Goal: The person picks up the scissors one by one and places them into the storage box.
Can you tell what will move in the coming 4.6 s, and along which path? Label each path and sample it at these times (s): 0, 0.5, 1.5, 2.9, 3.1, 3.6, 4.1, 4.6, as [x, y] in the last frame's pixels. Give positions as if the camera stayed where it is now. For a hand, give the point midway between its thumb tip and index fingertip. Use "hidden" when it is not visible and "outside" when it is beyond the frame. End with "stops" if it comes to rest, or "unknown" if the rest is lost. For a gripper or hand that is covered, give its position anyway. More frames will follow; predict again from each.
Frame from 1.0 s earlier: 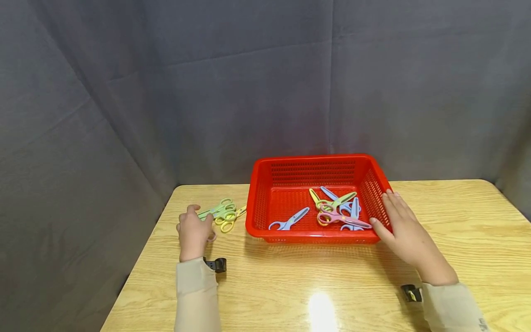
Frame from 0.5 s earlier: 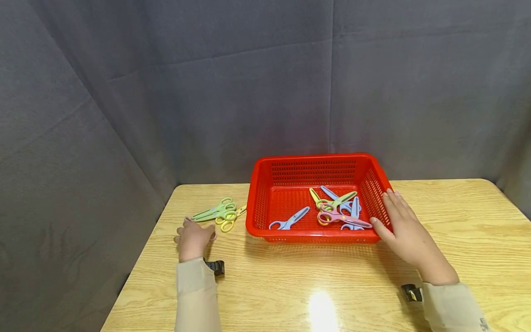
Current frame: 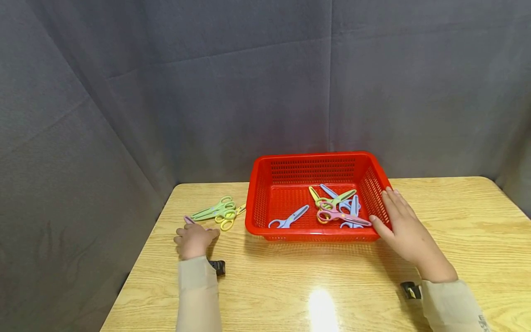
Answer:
pink scissors: [192, 224] [192, 224] [191, 224] [191, 221] [192, 219] [201, 210] [208, 202] [217, 195]
left hand: [209, 228] [206, 229] [204, 230] [206, 228] [207, 225] [216, 219] [221, 211] [227, 204]

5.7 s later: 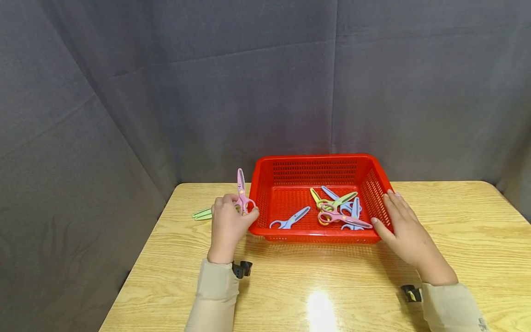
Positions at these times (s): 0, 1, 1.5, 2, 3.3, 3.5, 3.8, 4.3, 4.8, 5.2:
pink scissors: [241, 193] [262, 196] [278, 199] [285, 198] [302, 204] [303, 207] [303, 210] [304, 213] [305, 215] [312, 215]
left hand: [249, 203] [267, 209] [280, 210] [286, 209] [302, 215] [302, 217] [302, 220] [303, 222] [303, 224] [299, 226]

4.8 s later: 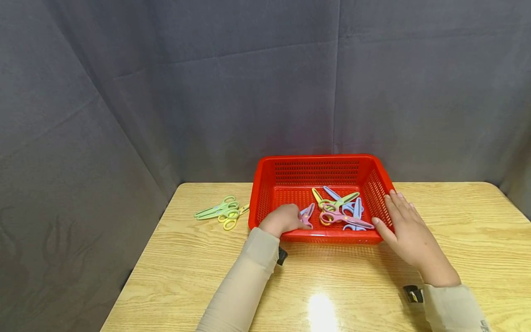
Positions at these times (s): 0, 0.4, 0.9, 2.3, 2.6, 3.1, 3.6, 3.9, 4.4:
left hand: [304, 224] [301, 226] [305, 223] [303, 196] [299, 189] [285, 186] [274, 185] [256, 183] [236, 187]

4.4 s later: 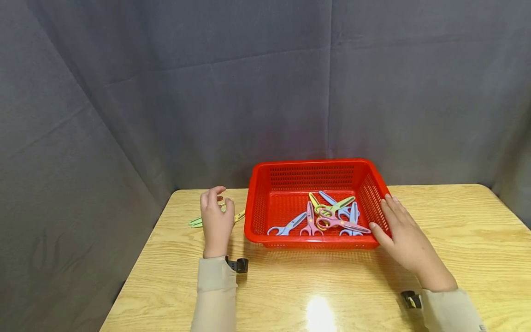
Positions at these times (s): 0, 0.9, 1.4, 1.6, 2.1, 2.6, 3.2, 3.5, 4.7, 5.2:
light green scissors: [199, 225] [199, 225] [199, 225] [199, 225] [214, 221] [215, 223] [215, 223] [216, 220] [238, 199] [252, 197]
left hand: [231, 193] [234, 208] [235, 210] [235, 212] [235, 215] [235, 218] [237, 216] [238, 213] [257, 200] [272, 204]

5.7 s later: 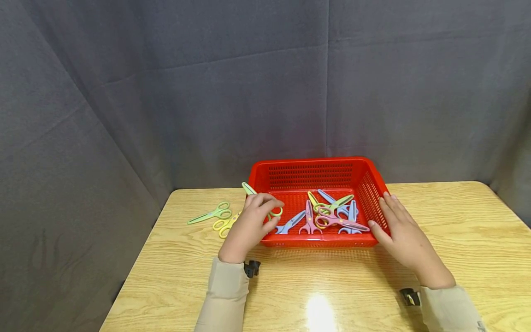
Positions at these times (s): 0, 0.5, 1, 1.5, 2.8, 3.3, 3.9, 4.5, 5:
light green scissors: [262, 202] [271, 207] [272, 210] [273, 212] stops
left hand: [281, 209] [288, 216] [288, 216] [290, 218] [291, 224] [287, 226] stops

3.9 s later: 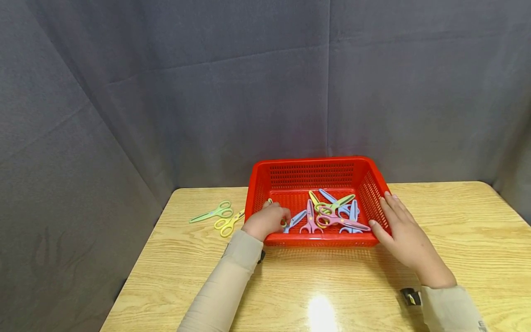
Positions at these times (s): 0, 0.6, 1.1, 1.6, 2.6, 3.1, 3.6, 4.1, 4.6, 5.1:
left hand: [286, 224] [284, 221] [285, 222] [286, 222] [286, 212] [286, 202] [275, 186] [257, 186] [246, 191] [233, 199]

